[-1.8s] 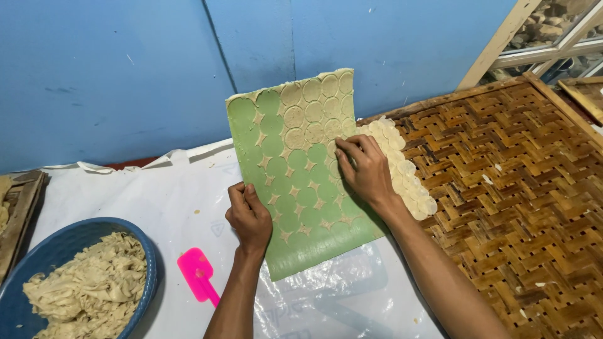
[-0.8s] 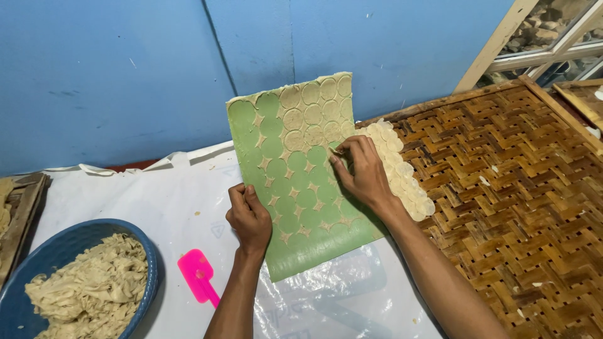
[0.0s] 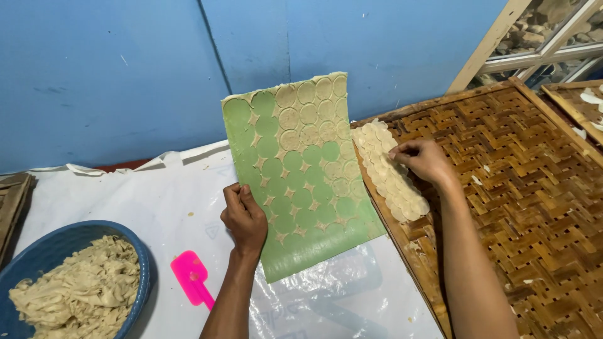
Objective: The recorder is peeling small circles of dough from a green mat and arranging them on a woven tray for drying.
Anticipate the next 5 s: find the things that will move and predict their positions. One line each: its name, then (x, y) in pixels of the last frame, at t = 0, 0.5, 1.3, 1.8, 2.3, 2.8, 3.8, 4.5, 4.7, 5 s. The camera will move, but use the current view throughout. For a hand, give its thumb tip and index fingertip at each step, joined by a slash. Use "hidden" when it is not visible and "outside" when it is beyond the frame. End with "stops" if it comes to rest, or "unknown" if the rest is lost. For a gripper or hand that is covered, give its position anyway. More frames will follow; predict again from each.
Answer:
small dough circle: (334, 170) (334, 170) (333, 171) (333, 170) (345, 175) (400, 171) (406, 165) stops
right hand: (393, 163)/(393, 159) (404, 154)/(403, 146) (340, 172)/(332, 168) (335, 172)/(332, 166) (354, 173)/(350, 169) (409, 174)/(405, 170) (376, 175)/(371, 171) (349, 194)/(348, 187) (348, 194)/(346, 186) (349, 195)/(348, 192)

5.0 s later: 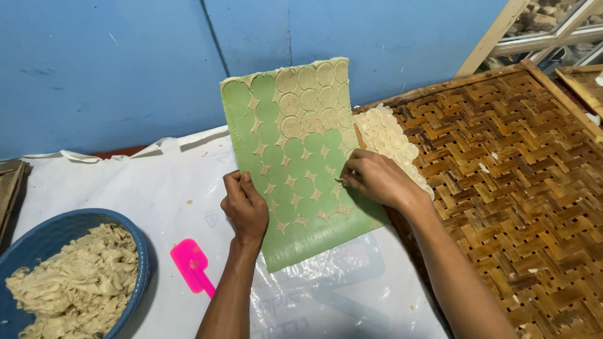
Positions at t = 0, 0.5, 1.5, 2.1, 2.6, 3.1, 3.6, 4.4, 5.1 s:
green mat with dough cutouts: (301, 164) (300, 164) (299, 164) (299, 164) (299, 164) (300, 164) (284, 163) stops
small dough circle: (341, 180) (418, 152) (414, 164) (416, 161) (415, 163) hidden hidden hidden hidden
small dough circle: hidden hidden hidden hidden hidden (356, 162) (338, 162) stops
left hand: (242, 174)/(248, 179) (245, 174)/(247, 178) (243, 175)/(248, 179) (243, 175)/(248, 180) (243, 175)/(248, 180) (244, 174)/(250, 179) (223, 168)/(226, 176) stops
right hand: (350, 181)/(349, 178) (423, 155)/(428, 147) (420, 167)/(422, 164) (423, 162)/(425, 158) (416, 165)/(421, 162) (407, 141)/(406, 131) (357, 175)/(350, 167) (349, 174)/(338, 160) (343, 165)/(341, 161)

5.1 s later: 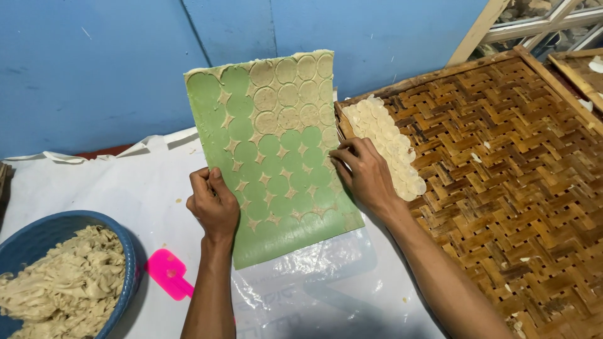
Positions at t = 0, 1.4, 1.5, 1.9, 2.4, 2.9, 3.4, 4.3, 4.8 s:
green mat with dough cutouts: (274, 158) (277, 161) (277, 160) (276, 159) (279, 160) (285, 165) stops
small dough circle: (332, 157) (415, 157) (413, 156) (413, 159) hidden hidden hidden hidden hidden
small dough circle: hidden (333, 140) (332, 139) (333, 139) (336, 139) (343, 145) (347, 147) (357, 152) (414, 144)
left hand: (211, 168)/(217, 176) (214, 168)/(220, 175) (215, 168)/(220, 175) (212, 169)/(219, 176) (216, 170)/(223, 177) (223, 172)/(229, 179) stops
right hand: (334, 159)/(332, 155) (417, 166)/(417, 161) (418, 164)/(419, 159) (420, 160)/(421, 157) (361, 149)/(360, 134) (341, 146)/(350, 146) (345, 148)/(349, 150) (357, 153)/(359, 148) (416, 146)/(418, 142)

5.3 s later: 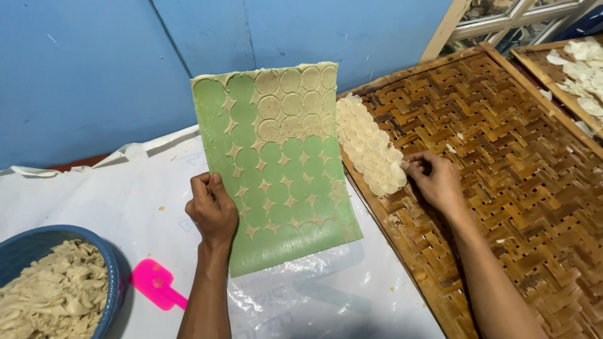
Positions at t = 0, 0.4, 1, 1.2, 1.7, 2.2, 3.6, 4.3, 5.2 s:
right hand: (406, 168)/(405, 163) (409, 163)/(409, 161) (409, 164)/(409, 165) (414, 159)/(410, 165) (415, 164)/(417, 150) (413, 164)/(417, 157) (411, 164)/(411, 161) (342, 126)/(341, 114) (329, 129)/(333, 123)

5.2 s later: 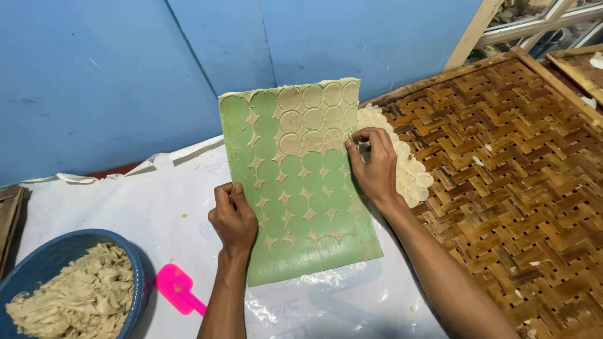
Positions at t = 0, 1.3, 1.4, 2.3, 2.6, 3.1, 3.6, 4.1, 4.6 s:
small dough circle: (349, 138) (390, 113) (383, 115) (383, 111) (384, 108) hidden hidden hidden hidden
small dough circle: (333, 139) (325, 139) (324, 139) (325, 140) (325, 142) (324, 145) stops
left hand: (233, 184)/(240, 190) (233, 181)/(237, 189) (232, 182)/(236, 189) (233, 182)/(238, 190) (234, 182)/(238, 189) (231, 186)/(236, 194) (231, 193)/(238, 199) (225, 191)/(233, 198) (224, 193)/(232, 200)
right hand: (348, 142)/(352, 137) (393, 112)/(391, 108) (392, 110)/(389, 106) (387, 106)/(387, 103) (386, 112)/(384, 96) (366, 148)/(365, 137) (362, 148)/(362, 139) (357, 151)/(358, 140) (358, 151)/(358, 138)

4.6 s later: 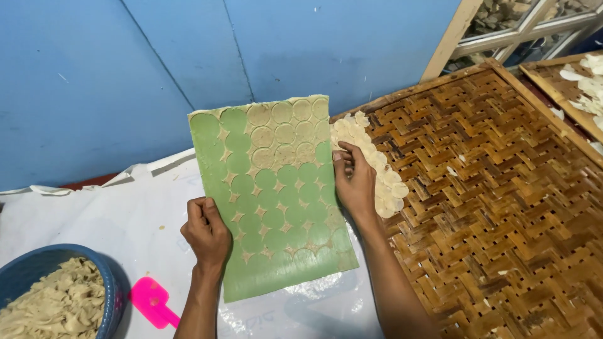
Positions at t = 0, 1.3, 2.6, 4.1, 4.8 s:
green mat with dough cutouts: (271, 197) (282, 213) stops
small dough circle: (305, 153) (302, 162) (303, 163) (368, 122) (359, 126)
left hand: (205, 199)/(214, 207) (206, 196)/(223, 198) (208, 192)/(224, 196) (210, 191)/(226, 194) (207, 194)/(222, 198)
right hand: (338, 157)/(338, 144) (310, 165)/(307, 153) (306, 165)/(309, 158) (378, 121)/(376, 118) (331, 144)/(327, 136)

